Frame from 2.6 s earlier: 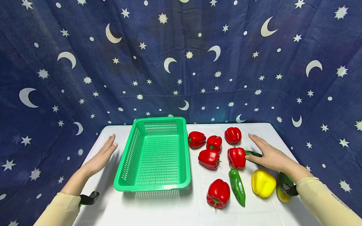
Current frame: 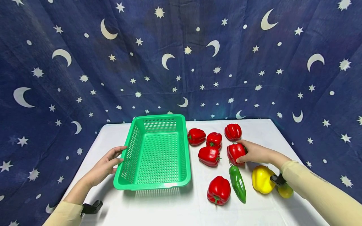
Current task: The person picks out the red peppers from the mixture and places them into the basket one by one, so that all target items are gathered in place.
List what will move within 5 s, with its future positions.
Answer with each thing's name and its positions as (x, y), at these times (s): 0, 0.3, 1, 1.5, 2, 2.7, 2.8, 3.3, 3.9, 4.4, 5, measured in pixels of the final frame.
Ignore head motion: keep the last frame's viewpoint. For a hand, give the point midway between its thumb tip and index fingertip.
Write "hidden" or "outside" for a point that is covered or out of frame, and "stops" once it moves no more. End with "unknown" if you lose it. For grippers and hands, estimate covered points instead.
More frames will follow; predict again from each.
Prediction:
red bell pepper: (236, 154) (236, 154) (235, 154) (234, 153) (234, 152) (233, 151) (233, 151) (231, 153) (231, 152) (231, 151) (219, 129)
left hand: (125, 154) (125, 154) (124, 158) (123, 160) (122, 161) stops
right hand: (238, 153) (238, 153) (237, 152) (237, 152) (238, 152) (235, 146) (235, 147) (233, 149) (235, 150) (234, 148) (221, 125)

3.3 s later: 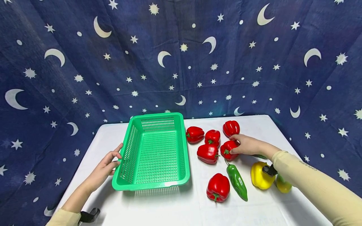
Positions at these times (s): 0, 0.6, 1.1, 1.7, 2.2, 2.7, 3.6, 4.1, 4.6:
red bell pepper: (230, 150) (230, 149) (230, 148) (217, 127) (187, 117) (156, 112) (144, 128) (145, 134) (144, 136)
right hand: (232, 146) (233, 148) (232, 145) (219, 123) (190, 115) (158, 109) (146, 126) (147, 132) (147, 133)

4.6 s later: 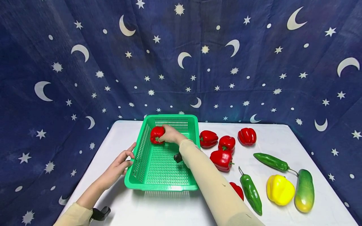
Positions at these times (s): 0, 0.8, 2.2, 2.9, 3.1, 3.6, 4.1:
right hand: (161, 134) (162, 135) (192, 119) (228, 120) (237, 124) (252, 130) (255, 132)

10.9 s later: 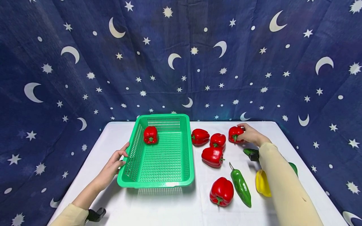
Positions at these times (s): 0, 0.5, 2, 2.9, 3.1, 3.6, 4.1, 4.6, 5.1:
red bell pepper: (236, 135) (230, 119) (165, 117) (163, 130) (164, 132) stops
right hand: (239, 132) (234, 117) (167, 115) (166, 128) (165, 129) (167, 132) stops

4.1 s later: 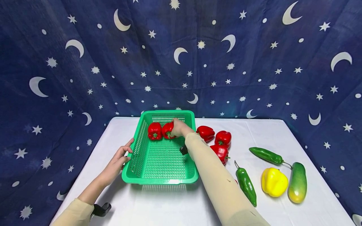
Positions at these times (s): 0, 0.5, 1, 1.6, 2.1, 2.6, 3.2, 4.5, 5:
right hand: (172, 129) (173, 129) (173, 128) (176, 115) (197, 117) (216, 122) (228, 134) (231, 135) (231, 135)

